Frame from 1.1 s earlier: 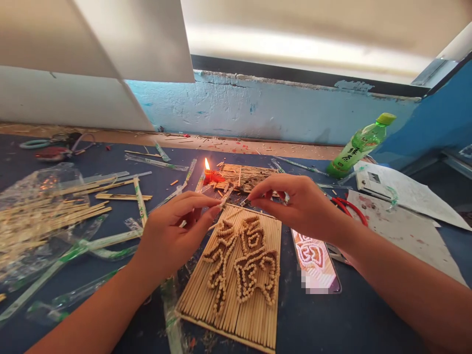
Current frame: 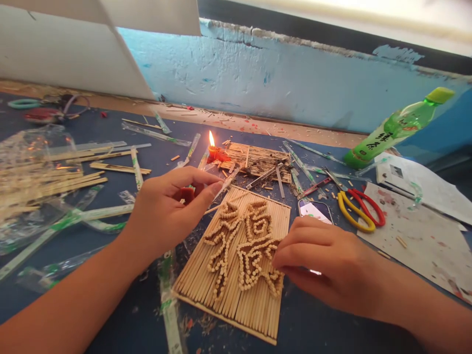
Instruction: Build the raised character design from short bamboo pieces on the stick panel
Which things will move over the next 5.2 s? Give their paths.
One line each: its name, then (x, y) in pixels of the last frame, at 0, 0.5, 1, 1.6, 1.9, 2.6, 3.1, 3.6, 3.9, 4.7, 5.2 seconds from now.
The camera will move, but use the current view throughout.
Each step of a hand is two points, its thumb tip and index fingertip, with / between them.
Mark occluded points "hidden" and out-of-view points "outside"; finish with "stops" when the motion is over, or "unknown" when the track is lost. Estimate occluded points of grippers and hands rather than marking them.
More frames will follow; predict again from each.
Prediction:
short bamboo piece: (274, 267) (268, 264) (266, 263) (265, 263) (266, 262) (265, 262) (266, 263) (269, 262) (269, 262) (270, 260) hidden
right hand: (286, 272)/(275, 274) (280, 268)/(269, 273) (274, 268)/(264, 273) (272, 267)/(263, 274) (273, 267)/(265, 274) (273, 265)/(266, 272) (273, 265)/(267, 274) (278, 264)/(271, 273) (280, 264)/(272, 270) (277, 262)/(272, 271) (350, 189)/(347, 187)

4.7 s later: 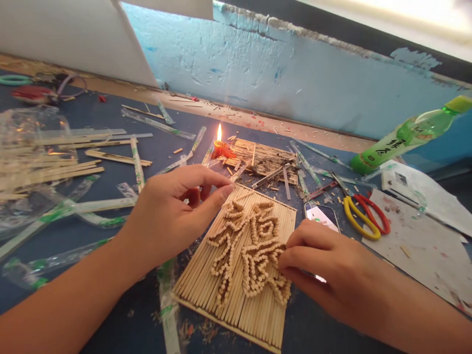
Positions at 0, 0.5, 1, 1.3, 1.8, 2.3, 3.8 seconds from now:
scissors with red and yellow handles: (357, 207) (357, 207) (357, 207) (357, 207) (359, 204) (399, 204) (371, 214)
long bamboo stick: hidden (221, 207) (214, 209) (204, 200) (210, 152) (255, 166) hidden
left hand: (228, 191)/(231, 191) (225, 186)/(224, 186) (216, 210)/(218, 214) (216, 196)/(210, 199) (214, 168)/(209, 166) (260, 172)/(266, 181) unknown
right hand: (287, 269)/(281, 277) (370, 197)/(365, 194) (369, 226)/(357, 216) (367, 213)/(362, 211) (358, 212)/(367, 202) (370, 215)/(358, 180) (346, 232)/(336, 188)

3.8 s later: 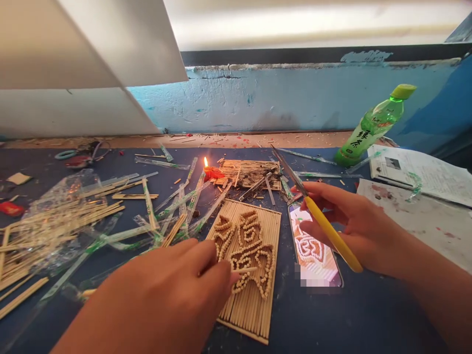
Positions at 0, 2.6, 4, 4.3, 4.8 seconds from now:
scissors with red and yellow handles: (313, 208) (337, 185) stops
long bamboo stick: hidden (281, 224) (257, 264) (253, 269) (245, 289)
right hand: (302, 227)/(295, 190) (266, 270)/(264, 275) (273, 264)/(264, 266) (271, 269)/(263, 275) (280, 260)/(270, 264)

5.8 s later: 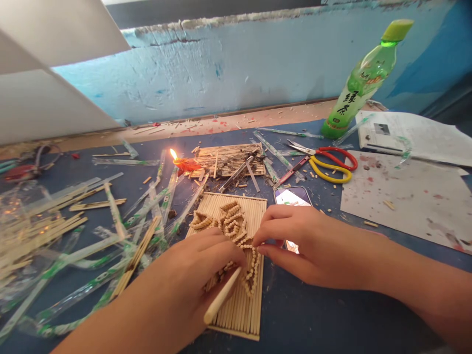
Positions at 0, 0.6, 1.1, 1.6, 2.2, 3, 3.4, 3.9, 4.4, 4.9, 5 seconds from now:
scissors with red and yellow handles: (324, 160) (324, 160) (318, 160) (345, 142) (278, 253) (274, 253) (280, 244) (282, 250) (288, 236) stops
long bamboo stick: (223, 293) (196, 266) (140, 190) (98, 205) (131, 202) (150, 222) (155, 223) (143, 260) (171, 232) (172, 233) (172, 236)
left hand: (231, 268)/(245, 276) (226, 265)/(237, 273) (206, 213)/(202, 214) (189, 203)/(181, 209) (229, 187)/(216, 195) (245, 193)/(234, 201) (243, 189)/(235, 195) (242, 204)/(245, 206) (248, 195)/(251, 192) (242, 196)/(256, 194) (244, 198)/(255, 191)
right hand: (266, 251)/(254, 256) (275, 236)/(262, 238) (324, 168)/(331, 161) (327, 159)/(324, 141) (251, 282)/(234, 217) (258, 255)/(233, 207) (263, 247)/(253, 236) (269, 257)/(239, 237) (267, 240)/(258, 235) (268, 245)/(260, 244) (271, 247)/(263, 245)

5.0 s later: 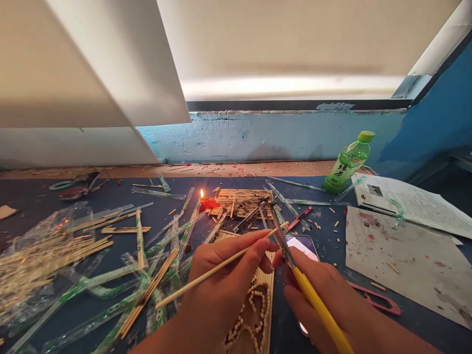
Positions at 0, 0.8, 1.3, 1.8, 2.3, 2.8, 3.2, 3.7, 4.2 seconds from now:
scissors with red and yellow handles: hidden hidden hidden hidden hidden hidden hidden (344, 222) (355, 239)
long bamboo stick: (220, 266) (220, 269) (215, 273) (214, 277) (213, 279) (214, 278) (214, 281) (214, 234) (225, 242)
left hand: (268, 243)/(277, 239) (269, 241)/(275, 236) (266, 246)/(272, 236) (263, 248)/(274, 237) (263, 248)/(272, 236) (263, 251)/(279, 241) (262, 251)/(277, 239) (249, 222)/(256, 223) (259, 234)/(267, 238)
right hand: (286, 289)/(280, 286) (286, 287)/(270, 271) (285, 290)/(279, 286) (290, 291)/(284, 295) (286, 294)/(286, 298) (290, 292)/(295, 303) (297, 284)/(303, 299) (345, 225)/(342, 214) (331, 328)/(305, 237)

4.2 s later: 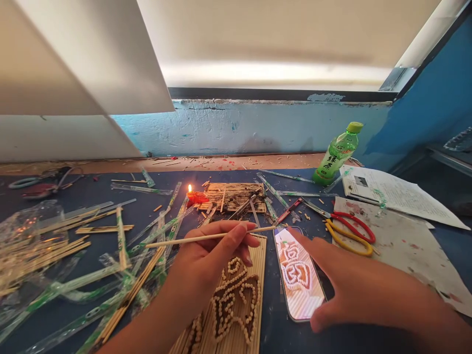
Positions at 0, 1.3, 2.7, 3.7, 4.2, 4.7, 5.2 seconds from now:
long bamboo stick: (212, 237) (212, 249) (238, 232) (227, 301) (251, 295) (256, 285) (275, 280)
left hand: (248, 227)/(256, 230) (253, 263)/(263, 264) (240, 238)/(249, 234) (265, 249)/(273, 267) (267, 257)/(278, 268) (260, 247)/(267, 272) (261, 252)/(268, 258)
right hand: (318, 312)/(295, 227) (269, 233)/(265, 236) (267, 231)/(265, 235) (265, 254)/(265, 247) (261, 257)/(261, 247) (255, 270)/(265, 261) (261, 256)/(261, 249)

